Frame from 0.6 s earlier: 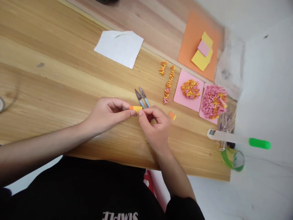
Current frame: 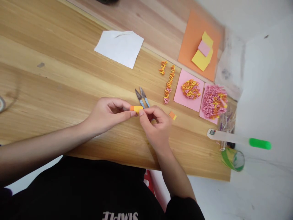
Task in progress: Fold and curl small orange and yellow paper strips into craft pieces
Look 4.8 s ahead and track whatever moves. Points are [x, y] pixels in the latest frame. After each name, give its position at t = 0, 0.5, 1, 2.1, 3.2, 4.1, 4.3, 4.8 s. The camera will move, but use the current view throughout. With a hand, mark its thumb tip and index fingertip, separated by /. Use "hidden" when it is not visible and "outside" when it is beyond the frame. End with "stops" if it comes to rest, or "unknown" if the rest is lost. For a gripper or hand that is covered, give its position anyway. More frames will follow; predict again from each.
folded orange and yellow paper strip: [136, 109] [136, 110] [136, 110] [136, 110] [137, 110] [138, 109] [139, 107] [116, 101]
left hand: [137, 113]/[135, 113] [137, 114]/[134, 113] [139, 114]/[133, 115] [137, 114]/[132, 114] [138, 116]/[135, 114] [137, 113]/[135, 113] [137, 113]/[136, 112] [115, 103]/[112, 109]
right hand: [141, 112]/[140, 118] [140, 112]/[139, 119] [140, 112]/[140, 119] [140, 112]/[138, 115] [140, 111]/[140, 114] [140, 110]/[140, 113] [140, 107]/[140, 111] [118, 102]/[117, 107]

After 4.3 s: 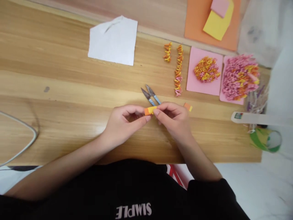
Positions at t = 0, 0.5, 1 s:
folded orange and yellow paper strip: [151, 111] [126, 111] [126, 114]
left hand: [150, 118]/[149, 116] [126, 114]/[124, 119] [124, 116]/[125, 121]
right hand: [152, 111]/[153, 114] [128, 112]/[129, 117] [127, 114]/[127, 117]

